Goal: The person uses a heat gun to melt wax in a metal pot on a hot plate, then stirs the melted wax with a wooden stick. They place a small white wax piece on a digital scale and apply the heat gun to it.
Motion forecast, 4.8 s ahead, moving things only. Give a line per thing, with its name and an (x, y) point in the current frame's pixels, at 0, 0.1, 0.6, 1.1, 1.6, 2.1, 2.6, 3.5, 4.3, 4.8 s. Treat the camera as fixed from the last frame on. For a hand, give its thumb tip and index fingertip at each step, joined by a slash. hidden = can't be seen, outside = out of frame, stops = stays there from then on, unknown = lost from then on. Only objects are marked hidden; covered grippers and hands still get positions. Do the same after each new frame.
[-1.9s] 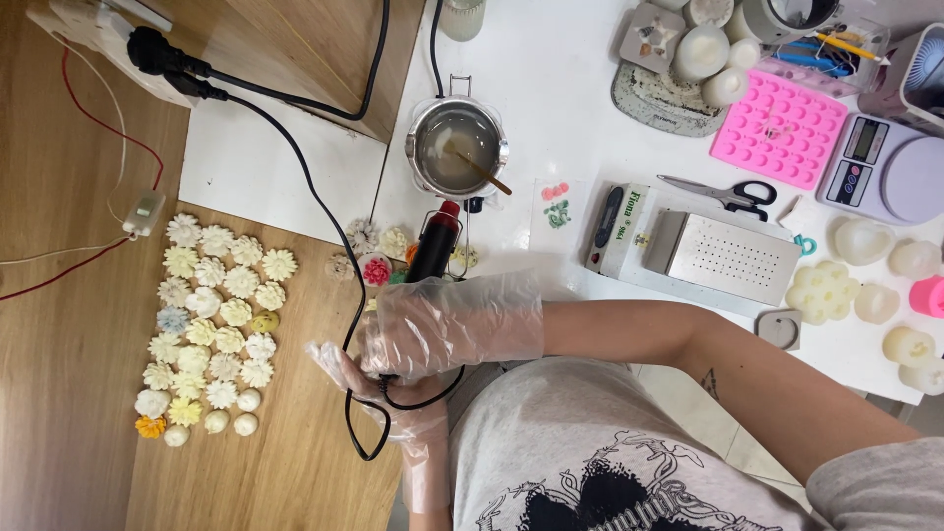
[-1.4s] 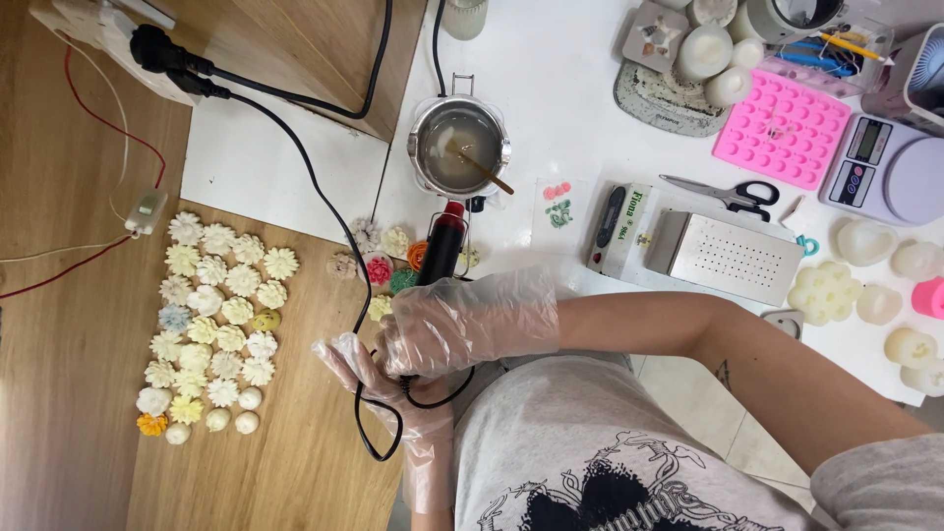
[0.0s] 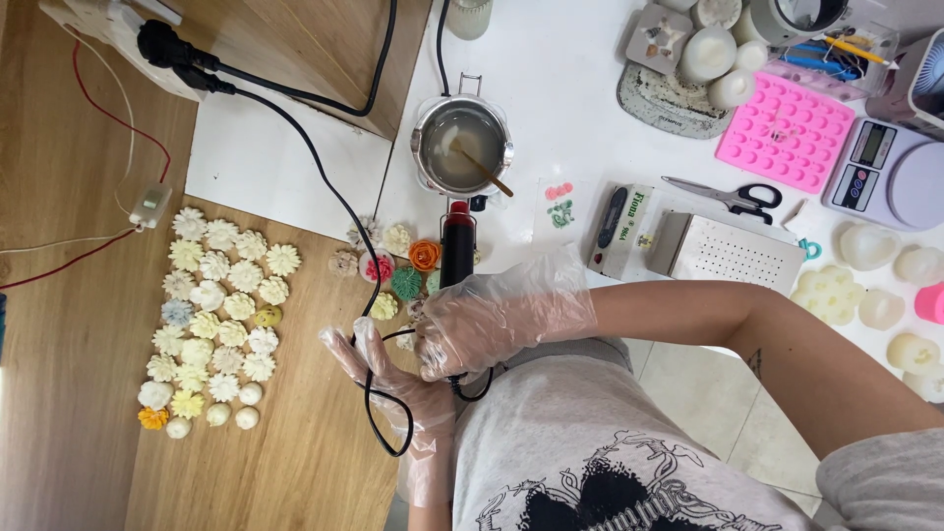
black heat gun with red nozzle: (457, 274) (457, 275) (451, 276) (455, 274) (474, 274) (479, 273) (489, 271) (498, 262) (533, 232) (630, 192)
left hand: (447, 332)/(363, 328) (448, 332)/(362, 328) (445, 333)/(364, 330) (453, 333)/(364, 328) (425, 334)/(369, 331) (418, 341)/(368, 329) (418, 338)/(368, 326) (420, 337)/(373, 326) (416, 340)/(364, 331) (465, 318)/(452, 303)
right hand: (440, 350)/(423, 329) (440, 348)/(422, 332) (434, 375)/(430, 361) (437, 367)/(430, 346) (464, 364)/(447, 371) (470, 358)/(457, 364) (478, 358)/(468, 360) (489, 354)/(468, 355) (506, 309)/(501, 287) (688, 144)/(695, 157)

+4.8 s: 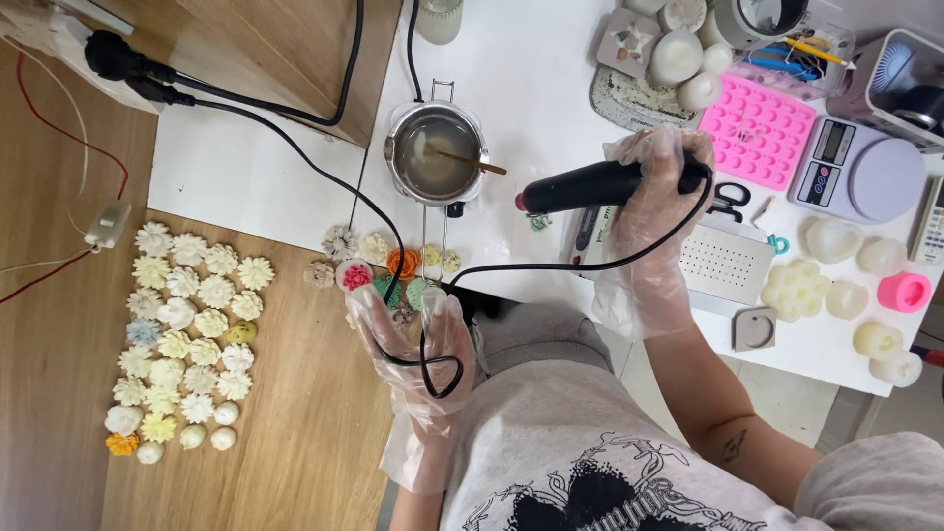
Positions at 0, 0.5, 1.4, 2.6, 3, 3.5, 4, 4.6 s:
black heat gun with red nozzle: (605, 184) (593, 146) (585, 140) (484, 82) (476, 85) stops
left hand: (447, 315)/(433, 297) (445, 309)/(425, 285) (464, 304)/(458, 285) (433, 328)/(292, 364) (432, 328)/(299, 352) (424, 322)/(287, 351) (434, 321)/(300, 340) (433, 321)/(303, 335)
right hand: (657, 136)/(664, 148) (645, 100)/(643, 114) (687, 82)/(671, 85) outside/(481, 7) outside/(468, 11) outside/(466, 23) outside/(465, 24) (463, 6)/(476, 32)

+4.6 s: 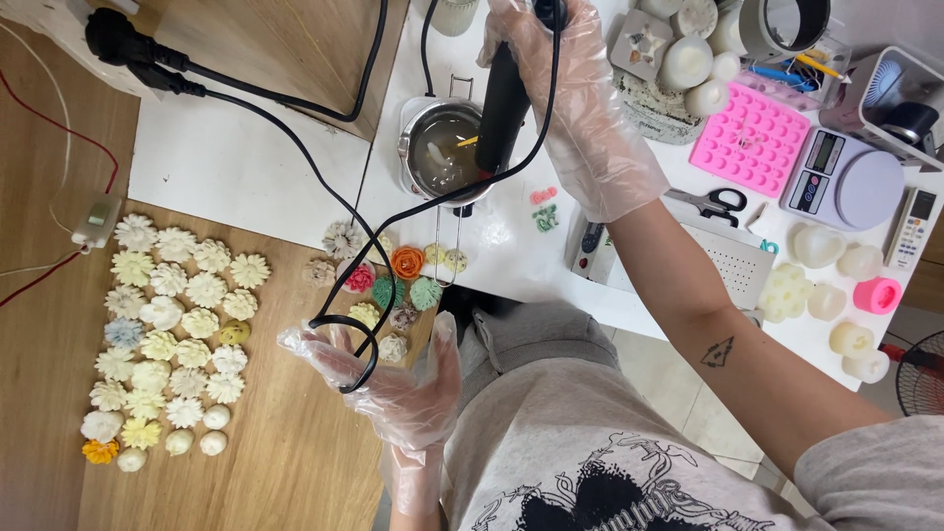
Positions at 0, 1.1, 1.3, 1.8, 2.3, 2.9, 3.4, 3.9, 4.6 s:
black heat gun with red nozzle: (506, 97) (496, 106) (495, 110) (492, 111) (489, 111) (485, 100) (484, 98) (487, 97) (476, 103)
left hand: (442, 329)/(315, 353) (441, 308)/(330, 336) (440, 307)/(319, 335) (440, 309)/(321, 331) (442, 309)/(326, 332) (436, 310)/(320, 327) stops
right hand: (495, 8)/(503, 34) (482, 13)/(487, 40) (476, 17)/(478, 43) (477, 24)/(476, 44) (479, 15)/(476, 50) (495, 3)/(485, 28) (522, 10)/(502, 12) (513, 31)/(522, 4) (487, 49)/(486, 11)

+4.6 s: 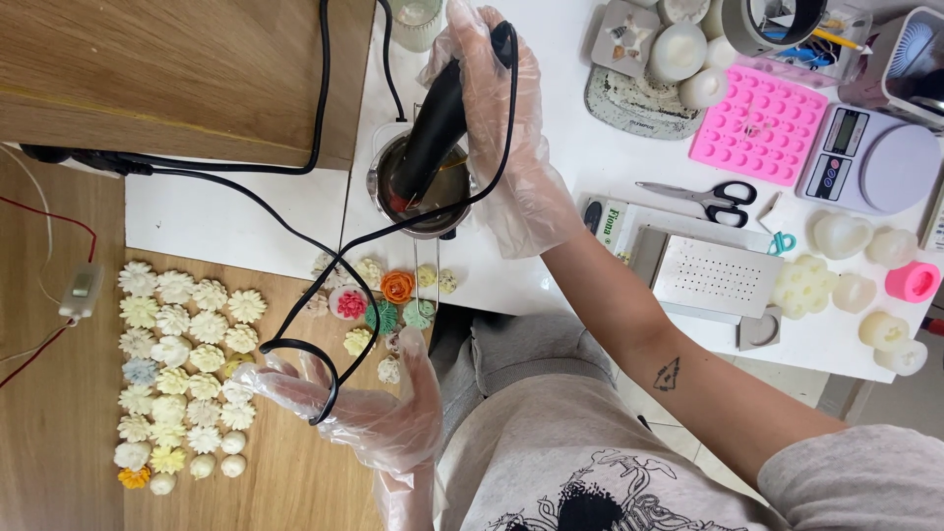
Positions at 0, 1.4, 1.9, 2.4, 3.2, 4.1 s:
black heat gun with red nozzle: (441, 118) (449, 140) (457, 136) (459, 141) (455, 144) (450, 148)
right hand: (446, 60)/(441, 17) (462, 42)/(460, 67) (466, 38)/(463, 66) (463, 41)/(458, 71) (451, 47)/(453, 82) (450, 46)/(448, 75)

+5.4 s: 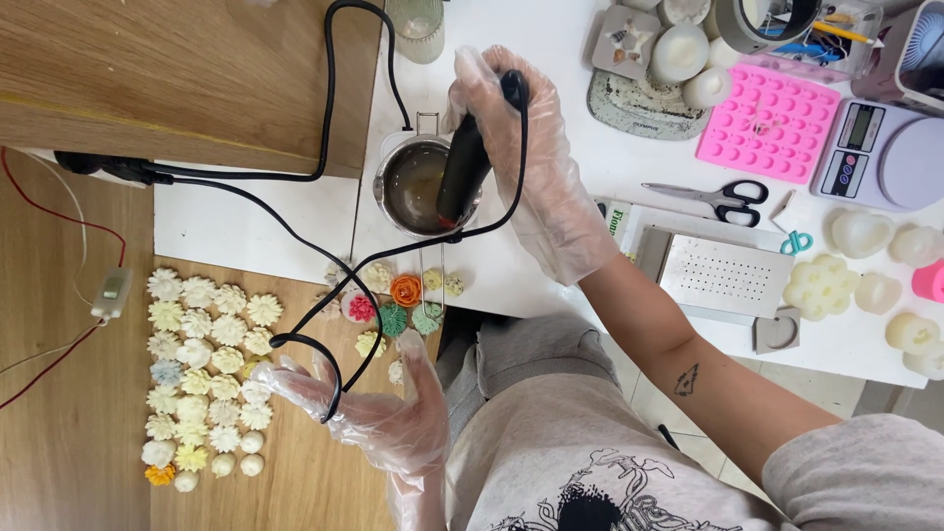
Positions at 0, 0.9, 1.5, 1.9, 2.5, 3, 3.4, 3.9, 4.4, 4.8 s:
black heat gun with red nozzle: (470, 155) (518, 156) (476, 170) (420, 162) (418, 149) (416, 144) (413, 143) (404, 138) (389, 149) (386, 146)
left hand: (413, 343)/(286, 377) (403, 341)/(271, 389) (400, 363)/(265, 404) (395, 370)/(262, 433) (402, 387)/(291, 409) (402, 381)/(268, 431) (404, 386)/(265, 434) (411, 378)/(279, 432) (405, 382)/(278, 438) (403, 385)/(276, 459)
right hand: (465, 62)/(476, 99) (542, 85)/(543, 111) (479, 101)/(490, 125) (385, 124)/(406, 126) (372, 111)/(394, 104) (367, 106)/(398, 108) (367, 101)/(394, 107) (357, 95)/(396, 97) (341, 103)/(374, 100) (337, 97)/(368, 95)

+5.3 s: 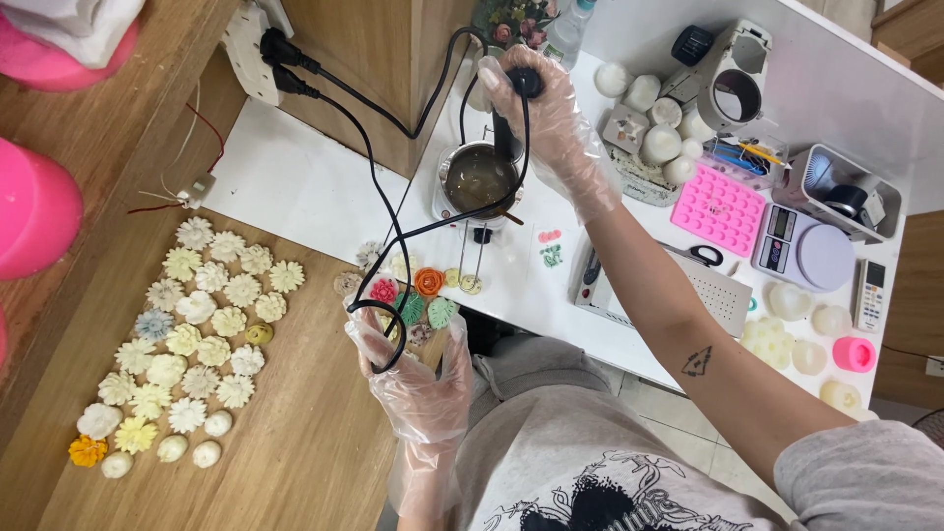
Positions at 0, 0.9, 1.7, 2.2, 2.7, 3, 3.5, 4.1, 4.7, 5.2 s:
black heat gun with red nozzle: (509, 121) (518, 112) (527, 119) (481, 193) (407, 246) (322, 221) (320, 206) (308, 180) (300, 132) (300, 132)
wooden stirring stick: (496, 208) (496, 208) (496, 208) (496, 208) (496, 208) (496, 208) (496, 208) (495, 205) (487, 164) (484, 178)
left hand: (458, 329)/(355, 323) (458, 337)/(360, 342) (452, 338)/(354, 354) (461, 298)/(408, 267) (379, 272)/(414, 205) (326, 231)/(325, 204) (338, 194)/(337, 202) (334, 214)/(320, 179) (319, 195)/(285, 209) outside/(418, 101)
right hand: (481, 73)/(499, 90) (522, 52)/(523, 73) (534, 52)/(532, 80) (585, 130)/(556, 150) (497, 225)/(476, 223) (479, 292)/(458, 274) (522, 287)/(510, 280) (507, 237)/(520, 217) (493, 167)/(489, 167) (494, 165)/(485, 176)

